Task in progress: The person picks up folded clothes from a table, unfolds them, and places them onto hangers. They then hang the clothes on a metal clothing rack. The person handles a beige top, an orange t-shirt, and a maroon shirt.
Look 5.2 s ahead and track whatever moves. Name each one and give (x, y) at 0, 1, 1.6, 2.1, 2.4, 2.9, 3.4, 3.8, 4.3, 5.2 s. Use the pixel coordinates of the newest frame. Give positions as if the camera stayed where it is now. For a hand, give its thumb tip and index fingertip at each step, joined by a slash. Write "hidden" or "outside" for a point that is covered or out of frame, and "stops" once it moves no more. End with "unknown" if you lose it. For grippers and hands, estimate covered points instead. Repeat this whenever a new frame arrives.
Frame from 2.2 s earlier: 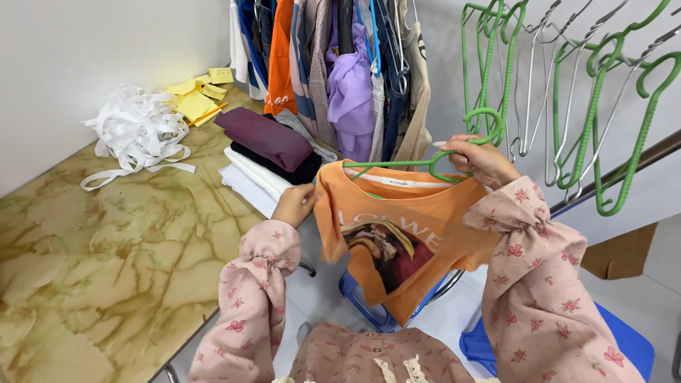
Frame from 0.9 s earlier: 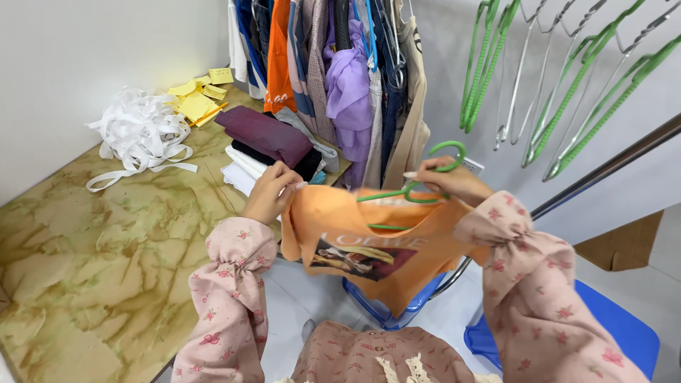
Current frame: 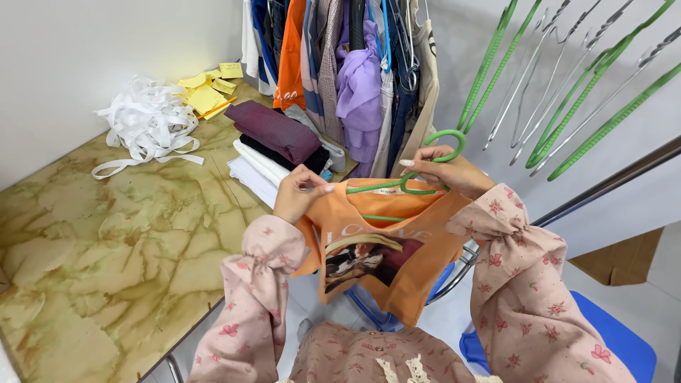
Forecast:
orange printed t-shirt: (378, 243) (367, 233) (389, 233) (474, 254) (478, 250) (459, 226) (439, 129) (431, 85) (435, 105) (435, 105)
green plastic hanger: (415, 183) (379, 161) (406, 164) (461, 137) (468, 141) (483, 119) (464, 45) outside (441, 4) (441, 4)
left hand: (334, 190)/(328, 184) (322, 169)/(320, 168) (349, 164)/(347, 161) (412, 134)/(407, 116) (446, 118)/(446, 119) (433, 106)/(424, 96) (415, 100)/(413, 83) (410, 98)/(404, 94) (405, 102)/(408, 97) (212, 177)/(228, 175)
right hand: (404, 166)/(412, 177) (476, 215)/(474, 204) (465, 221)/(459, 215) (502, 208)/(495, 178) (504, 207)/(498, 179) (477, 186)/(479, 176) (445, 115)/(452, 115) (434, 50)/(443, 58) (436, 61)/(456, 50) (286, 160)/(287, 120)

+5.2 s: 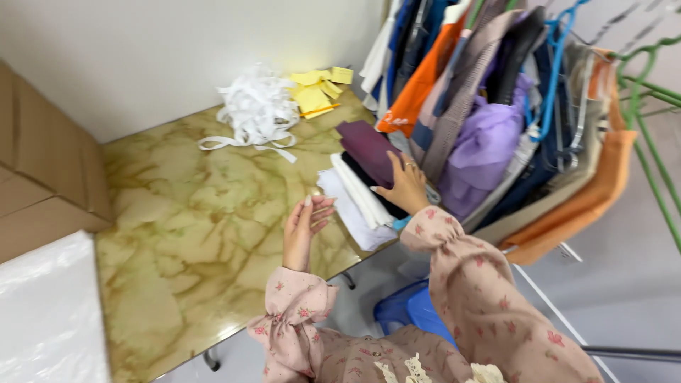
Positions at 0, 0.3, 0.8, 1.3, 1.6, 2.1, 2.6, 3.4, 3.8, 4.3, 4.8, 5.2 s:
maroon button-up shirt: (372, 151) (380, 150) (414, 193) (440, 236) (487, 244) (486, 276) (455, 290) (451, 274) (468, 261) (416, 278) (401, 292) (422, 258)
left hand: (309, 199)/(323, 198) (295, 204)/(311, 203) (373, 215)/(360, 201) (427, 257)/(404, 238) (458, 281)/(450, 261) (471, 277)/(453, 248) (407, 249)/(414, 257) (444, 256)/(442, 255) (453, 268)/(454, 256) (376, 238)/(380, 233) (325, 232)/(330, 229) (347, 241)/(303, 226)
right hand: (375, 191)/(389, 151) (387, 170)/(404, 146) (425, 172)/(427, 165) (440, 228)/(455, 224) (449, 257)/(475, 232) (479, 255)/(469, 243) (486, 248)/(471, 250) (485, 254)/(462, 245) (455, 272)/(466, 238) (455, 235)/(466, 229) (459, 252)/(454, 239) (463, 245)/(454, 239)

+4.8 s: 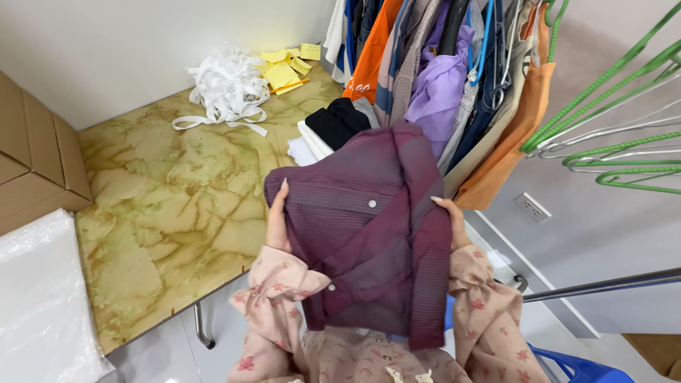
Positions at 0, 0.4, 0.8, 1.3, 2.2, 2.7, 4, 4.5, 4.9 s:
maroon button-up shirt: (367, 234) (386, 201) (377, 181) (400, 203) (420, 230) (441, 259) (434, 267) (418, 248) (416, 246)
left hand: (290, 180)/(297, 181) (317, 194)/(275, 184) (414, 197)/(370, 168) (328, 192)/(324, 200) (424, 189)/(425, 195) (446, 219)/(462, 188) (419, 231)/(424, 194) (425, 202)/(419, 206) (409, 222)/(416, 185)
right hand: (422, 197)/(421, 190) (421, 184)/(417, 184) (397, 226)/(402, 190) (426, 190)/(424, 174) (415, 232)/(425, 175) (476, 217)/(459, 205) (443, 200)/(431, 213) (439, 238)/(437, 223) (456, 219)/(446, 214)

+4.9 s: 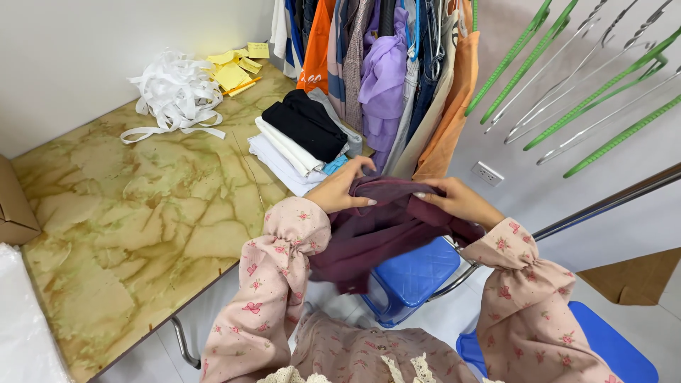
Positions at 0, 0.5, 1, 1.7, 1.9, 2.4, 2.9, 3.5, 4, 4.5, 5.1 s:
maroon button-up shirt: (383, 226) (422, 222) (431, 207) (392, 207) (393, 207) (387, 204) (379, 213) (380, 228) (382, 227) (409, 206) (390, 206)
green plastic hanger: (508, 59) (508, 59) (508, 59) (508, 59) (531, 33) (538, 33) (495, 74) (495, 128) (403, 174) (428, 142) (447, 210)
left hand: (373, 204)/(374, 168) (399, 187)/(386, 179) (402, 144)/(388, 135) (394, 138)/(395, 141) (396, 137)/(399, 142) (388, 131)/(395, 133) (377, 139)/(379, 139) (391, 172)/(387, 174) (385, 156)/(385, 155) (357, 160)/(345, 147) (374, 125)/(373, 132)
right hand: (415, 194)/(405, 191) (446, 172)/(442, 166) (475, 158)/(484, 153) (456, 105)/(481, 82) (464, 101)/(506, 62) (512, 95)/(522, 71) (479, 144)/(484, 142) (518, 138)/(496, 133) (411, 185)/(408, 190) (452, 153)/(454, 155) (452, 187)/(444, 172)

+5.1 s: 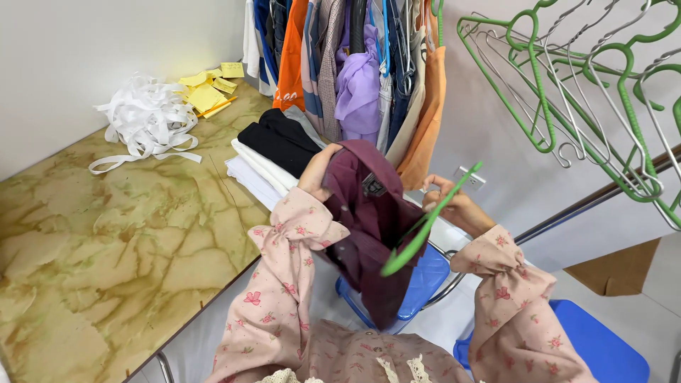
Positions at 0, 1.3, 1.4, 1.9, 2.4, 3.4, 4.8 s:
maroon button-up shirt: (370, 223) (364, 217) (358, 217) (374, 228) (401, 234) (393, 248) (390, 257)
green plastic hanger: (426, 226) (395, 188) (389, 190) (397, 186) (414, 169) (426, 190) (435, 222)
left hand: (348, 143)/(348, 149) (363, 141)/(369, 139) (345, 133)/(349, 129) (322, 160)/(308, 142) (345, 175)/(344, 158) (393, 199)/(377, 160) (395, 226)/(387, 196)
right hand: (430, 202)/(421, 186) (428, 185)/(425, 211) (424, 186)/(425, 210) (428, 178)/(434, 205) (423, 162)/(427, 179) (415, 184)/(424, 197) (395, 207)/(392, 200)

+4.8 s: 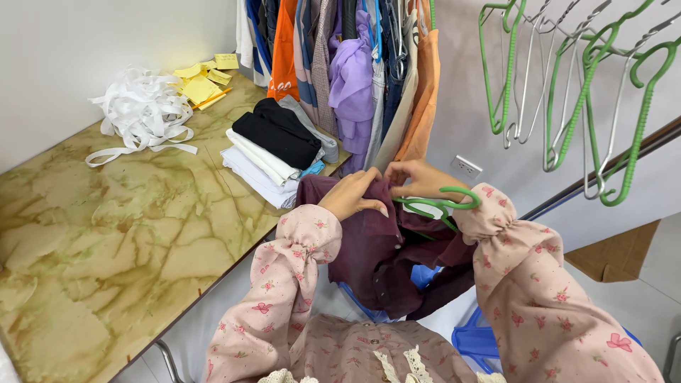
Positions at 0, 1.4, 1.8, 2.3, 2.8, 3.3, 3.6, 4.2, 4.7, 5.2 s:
maroon button-up shirt: (383, 245) (366, 243) (375, 231) (378, 202) (386, 183) (387, 204) (383, 204) (385, 211) (380, 206) (394, 207)
green plastic hanger: (426, 207) (394, 187) (392, 168) (397, 119) (404, 93) (403, 112) (393, 119) (400, 129) (405, 124) (411, 123)
left hand: (387, 214)/(379, 184) (360, 198)/(348, 187) (361, 187)/(349, 184) (344, 145)/(321, 133) (382, 201)/(376, 201) (381, 178)/(367, 175) (371, 164)/(356, 170) (342, 144)/(335, 131) (332, 139)/(324, 135) (381, 184)/(384, 178)
right hand: (388, 195)/(385, 188) (435, 194)/(434, 188) (402, 202)/(410, 183) (441, 154)/(443, 156) (449, 135)/(451, 132) (447, 145)/(449, 144) (436, 155)/(437, 154) (442, 154)/(443, 155) (450, 171)/(456, 165) (454, 158)/(457, 161)

